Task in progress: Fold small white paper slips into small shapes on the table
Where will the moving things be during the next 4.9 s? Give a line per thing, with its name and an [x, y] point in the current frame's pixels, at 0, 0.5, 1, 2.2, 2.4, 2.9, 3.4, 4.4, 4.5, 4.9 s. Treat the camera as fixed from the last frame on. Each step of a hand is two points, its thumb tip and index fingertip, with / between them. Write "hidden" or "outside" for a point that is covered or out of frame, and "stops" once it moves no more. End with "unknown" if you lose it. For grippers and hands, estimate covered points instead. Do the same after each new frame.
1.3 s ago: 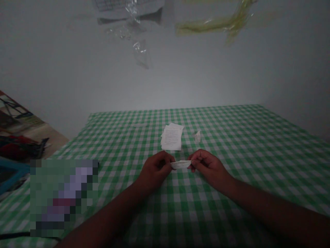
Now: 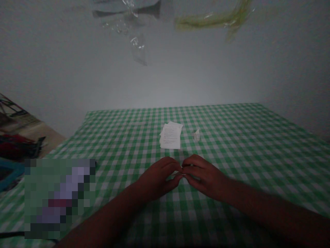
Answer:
folded white paper slip: [182, 171] [184, 169] [181, 170] [182, 175] [182, 175] [182, 176] [185, 178] [184, 172] stops
left hand: [181, 177]/[183, 173] [180, 172]/[180, 172] [179, 171]/[178, 173] [180, 184]/[183, 170] [180, 185]/[183, 169] [180, 188]/[185, 173] [180, 186]/[185, 181] stops
right hand: [187, 178]/[178, 175] [186, 169]/[190, 169] [185, 168]/[184, 170] [184, 171]/[181, 168] [185, 175]/[180, 167] [186, 176]/[181, 169] [189, 179]/[180, 168] [190, 182]/[181, 168] [189, 185]/[179, 168] [188, 184]/[181, 170]

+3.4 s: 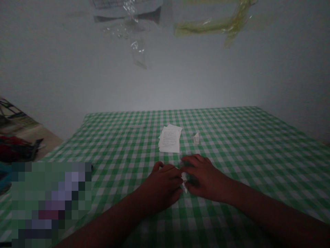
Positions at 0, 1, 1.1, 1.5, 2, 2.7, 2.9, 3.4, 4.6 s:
folded white paper slip: [184, 183] [183, 177] [183, 177] [181, 178] [181, 177] [183, 176] [183, 174] [182, 176] [175, 158]
folded white paper slip: [196, 139] [196, 139] [196, 139] [196, 139] [196, 139] [196, 139] [196, 139] [196, 139] [182, 160]
left hand: [179, 192]/[184, 187] [177, 193]/[186, 188] [177, 192]/[185, 188] [179, 192]/[184, 188] [177, 183]/[179, 185] [177, 185]/[183, 182] [176, 185]/[182, 183] [176, 183]/[182, 185] [170, 162]/[171, 160]
right hand: [189, 184]/[180, 172] [190, 187]/[180, 173] [189, 191]/[178, 173] [188, 190]/[180, 175] [187, 174]/[186, 176] [188, 170]/[187, 171] [189, 168]/[187, 169] [186, 166]/[186, 169] [188, 170]/[186, 173]

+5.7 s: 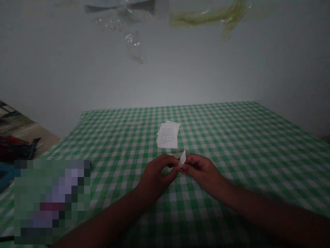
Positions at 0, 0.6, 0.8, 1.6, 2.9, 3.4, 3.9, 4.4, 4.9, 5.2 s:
folded white paper slip: [183, 160] [185, 161] [185, 161] [175, 155] [178, 156] [178, 159] [176, 161] [175, 161] [176, 164] [177, 164]
folded white paper slip: [176, 155] [176, 155] [176, 155] [183, 155] [182, 160] [183, 158] [180, 162] [178, 162] [178, 167] [178, 167]
left hand: [179, 168]/[181, 165] [179, 171]/[182, 165] [181, 173]/[183, 166] [171, 162]/[172, 157] [171, 159]/[175, 158] [173, 165]/[177, 159] [172, 167]/[176, 160] [170, 167]/[176, 161] [172, 168]/[173, 168] [174, 168]/[174, 170]
right hand: [181, 166]/[181, 168] [182, 164]/[183, 163] [183, 165]/[183, 163] [188, 158]/[187, 154] [184, 162]/[187, 156] [185, 160]/[185, 155] [186, 164]/[181, 163] [182, 165]/[181, 166] [182, 168]/[180, 167] [182, 168]/[181, 167]

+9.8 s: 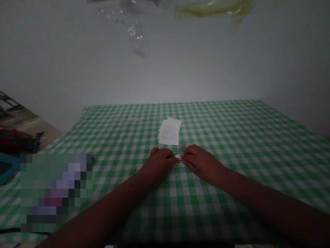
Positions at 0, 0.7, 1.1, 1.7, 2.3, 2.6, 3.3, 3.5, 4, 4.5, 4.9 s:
folded white paper slip: [178, 158] [178, 160] [179, 161] [179, 166] [184, 167] [181, 165] [182, 164] [182, 166] [183, 163] [189, 142] [192, 136]
folded white paper slip: [179, 159] [180, 162] [180, 163] [180, 166] [185, 168] [183, 166] [184, 165] [185, 167] [185, 164] [190, 143] [193, 138]
left hand: [174, 164]/[179, 162] [176, 165]/[178, 164] [175, 165]/[178, 162] [178, 170]/[182, 168] [183, 175]/[183, 175] [176, 157]/[177, 159] [182, 168]/[183, 164] [182, 174]/[185, 166] [178, 167]/[180, 164] [165, 153]/[167, 148] [165, 153]/[168, 147]
right hand: [184, 161]/[182, 162] [184, 163]/[183, 164] [184, 164]/[182, 164] [183, 165]/[181, 166] [186, 167]/[187, 169] [184, 166]/[185, 166] [185, 167]/[185, 168] [189, 171]/[185, 168] [195, 164]/[188, 164] [195, 147]/[193, 148] [197, 146]/[193, 140]

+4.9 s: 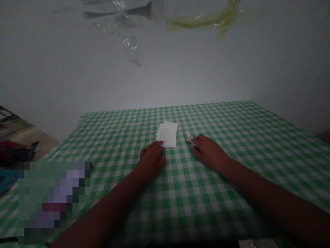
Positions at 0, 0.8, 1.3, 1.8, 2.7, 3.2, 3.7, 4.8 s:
printed white paper slip: [167, 136] [167, 136] [166, 139] [167, 138] [169, 150] [171, 156] [176, 164] [181, 165]
left hand: [164, 156]/[166, 150] [164, 157]/[166, 150] [164, 157]/[167, 151] [164, 156]/[165, 145] [167, 160]/[173, 152] [173, 169]/[177, 162] [179, 176]/[178, 169] [172, 182]/[178, 165]
right hand: [194, 147]/[190, 142] [185, 162]/[180, 158] [179, 174]/[174, 157] [178, 174]/[174, 157] [180, 161]/[177, 149] [187, 164]/[180, 165] [186, 163]/[180, 163] [191, 153]/[191, 155]

